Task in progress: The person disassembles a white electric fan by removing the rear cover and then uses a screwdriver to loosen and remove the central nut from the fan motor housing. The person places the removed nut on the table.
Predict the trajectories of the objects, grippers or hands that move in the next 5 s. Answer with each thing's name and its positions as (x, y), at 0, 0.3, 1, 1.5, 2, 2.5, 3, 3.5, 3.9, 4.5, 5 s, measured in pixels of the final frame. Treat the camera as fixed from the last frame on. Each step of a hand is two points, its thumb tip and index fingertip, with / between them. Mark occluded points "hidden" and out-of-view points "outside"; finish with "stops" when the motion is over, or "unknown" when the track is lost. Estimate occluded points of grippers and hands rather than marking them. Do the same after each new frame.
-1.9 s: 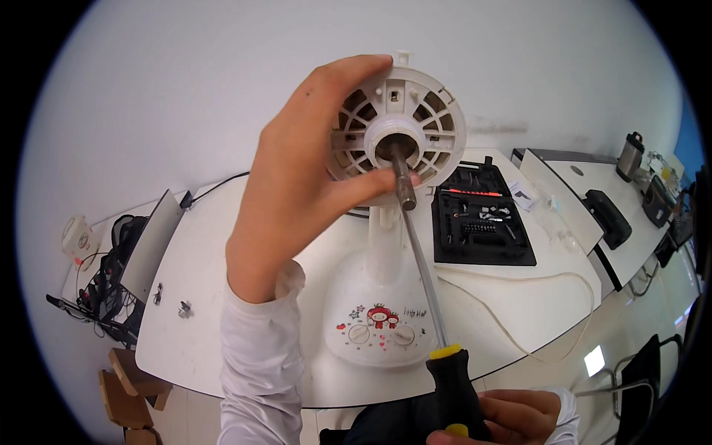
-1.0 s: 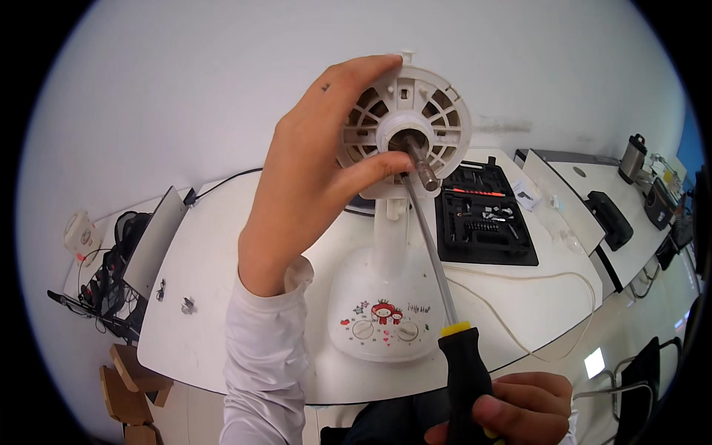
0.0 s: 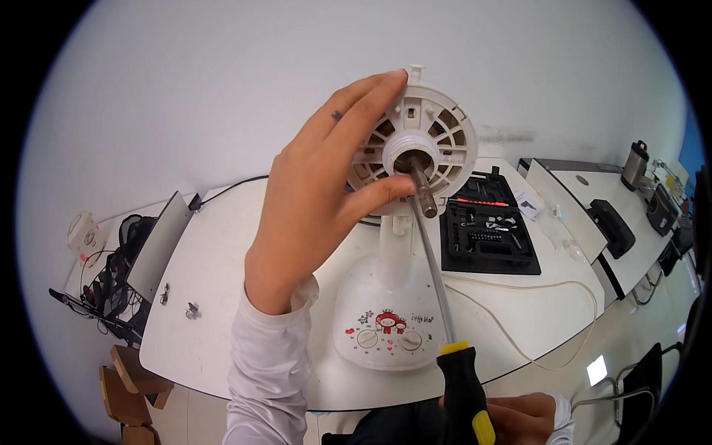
black and yellow screwdriver: (452, 337) (453, 337) (444, 332) (447, 337) (443, 338) (447, 337) (447, 335) (448, 335) (462, 331) (464, 324) (470, 321)
left hand: (407, 189)/(402, 83) (400, 187)/(403, 81) (416, 177)/(407, 80) (429, 181)/(408, 107) (426, 181)/(409, 102) (426, 189)/(416, 85) (433, 185)/(403, 105) (434, 182)/(398, 104) (429, 184)/(398, 102) (425, 171)/(401, 109) (412, 165)/(404, 108)
right hand: outside outside (443, 437)/outside (453, 431)/outside (450, 427)/outside (461, 437)/outside (459, 426)/outside (463, 424)/outside (462, 442)/outside (452, 430)/outside (477, 434)/outside

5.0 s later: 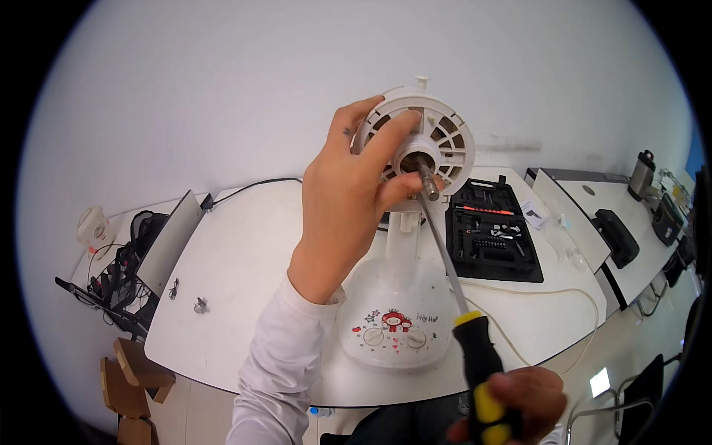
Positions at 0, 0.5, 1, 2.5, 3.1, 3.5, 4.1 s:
black and yellow screwdriver: (465, 313) (469, 318) (466, 311) (454, 325) (458, 326) (465, 324) (448, 327)
round white fan motor cover: (416, 152) (417, 156) (419, 151) (422, 157) (419, 156) (433, 153) (414, 159)
left hand: (418, 171)/(411, 119) (434, 180)/(410, 121) (429, 183)/(410, 115) (439, 205)/(417, 110) (421, 187)/(407, 108) (429, 186)/(416, 106) (426, 193)/(409, 112)
right hand: (470, 424)/(525, 443) (444, 430)/outside (460, 429)/outside outside outside (430, 438)/outside (417, 421)/outside

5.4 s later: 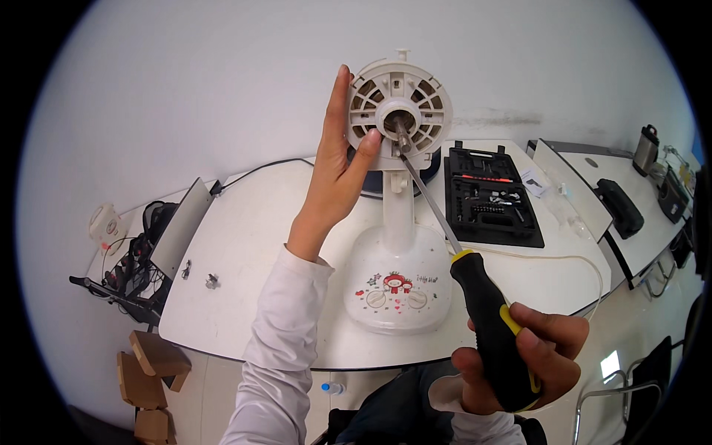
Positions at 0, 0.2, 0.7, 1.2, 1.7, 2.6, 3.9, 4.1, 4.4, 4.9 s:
black and yellow screwdriver: (461, 255) (466, 258) (464, 252) (467, 254) (471, 260) (468, 255) (451, 260) (456, 259) (450, 258) (440, 256)
left hand: (379, 135)/(343, 69) (380, 134)/(342, 72) (379, 135)/(340, 75) (377, 136)/(340, 77) (371, 139)/(343, 95) (371, 139)/(344, 97) (386, 90)/(390, 49) (371, 85)/(390, 63) (368, 84)/(382, 62) (367, 81)/(380, 62)
right hand: (445, 358)/(529, 328) (453, 363)/(530, 333) (460, 360)/(529, 329) (465, 363)/(529, 332) (479, 360)/(542, 337) (470, 360)/(527, 334) (442, 356)/(473, 360) (442, 359)/(473, 361) (439, 357)/(473, 359) (418, 379)/(449, 383)

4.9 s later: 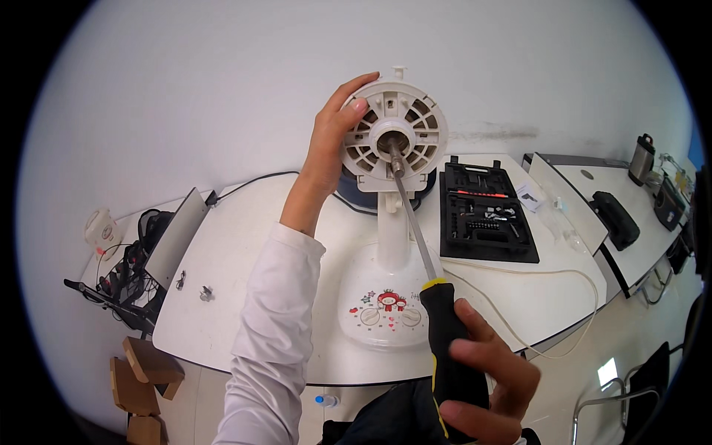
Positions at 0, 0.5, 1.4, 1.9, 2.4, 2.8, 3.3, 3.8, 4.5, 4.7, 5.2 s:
black and yellow screwdriver: (433, 281) (435, 275) (552, 277) (548, 318) (519, 314) (480, 338) (465, 357) (493, 338) (555, 248) (557, 239) (552, 242)
small metal screw: hidden hidden (304, 271) (304, 271) (301, 268) (322, 319) (348, 341) (383, 307) (439, 143) (438, 139) (431, 140)
left hand: (362, 101)/(377, 80) (364, 101)/(377, 80) (316, 96)/(330, 71) (294, 265)/(300, 253) (298, 268)/(301, 265) (335, 327)/(323, 315) (346, 346)/(339, 338) (377, 322)/(367, 280) (432, 197)/(369, 104) (429, 197)/(370, 101) (422, 193)/(371, 107)
right hand: (410, 399)/(439, 405) (423, 390)/(459, 393) (576, 373)/(601, 333) (591, 349)/(589, 326) (565, 340)/(571, 315) (533, 354)/(542, 323) (526, 368)/(535, 333) (557, 359)/(564, 327) (591, 326)/(623, 293) (590, 312)/(626, 286) (585, 315)/(621, 296)

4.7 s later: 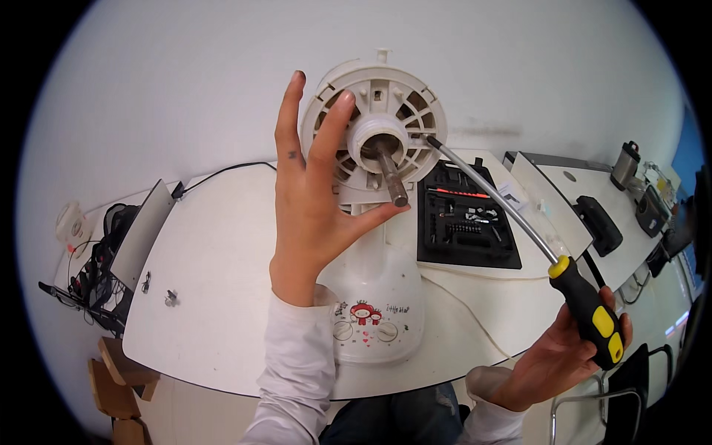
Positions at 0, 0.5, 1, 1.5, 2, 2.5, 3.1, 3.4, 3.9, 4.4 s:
black and yellow screwdriver: (554, 261) (549, 265) (529, 283) (538, 259) (540, 247) (552, 230) (531, 253) (543, 238) (541, 243) (533, 242)
small metal screw: (424, 137) (415, 137) (414, 133) (415, 129) (407, 127) (411, 125) hidden hidden hidden hidden
left hand: (411, 205)/(343, 88) (402, 199)/(344, 96) (400, 199)/(374, 100) (411, 195)/(376, 108) unknown
right hand: (586, 348)/(622, 315) (581, 351)/(617, 328) (518, 424)/(616, 375) (557, 402)/(635, 388) (582, 394)/(614, 352) (613, 383)/(644, 327) (581, 386)/(603, 395) (586, 377)/(631, 362) (588, 388)/(604, 378) (579, 385)/(607, 370)

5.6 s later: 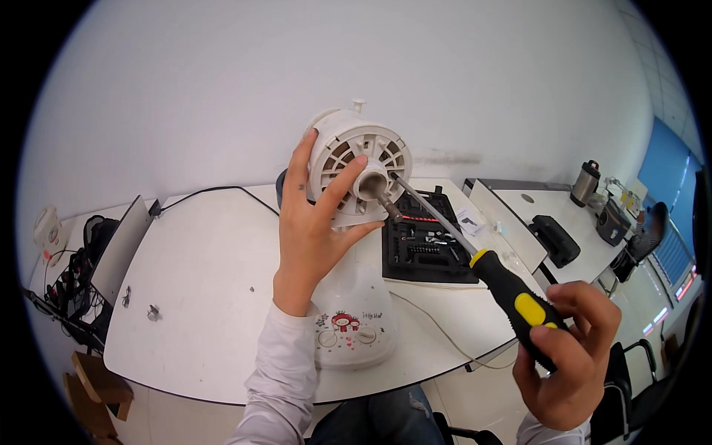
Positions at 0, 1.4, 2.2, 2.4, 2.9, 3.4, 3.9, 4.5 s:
black and yellow screwdriver: (475, 256) (487, 236) (477, 255) (471, 254) (484, 246) (483, 239) (478, 250) (476, 252)
right hand: (522, 347)/(541, 317) (514, 330)/(559, 276) (518, 336)/(531, 319) (514, 340)/(521, 336) (501, 344)/(553, 300) (523, 326)/(550, 301) (499, 338)/(543, 317) (501, 346)/(543, 322)

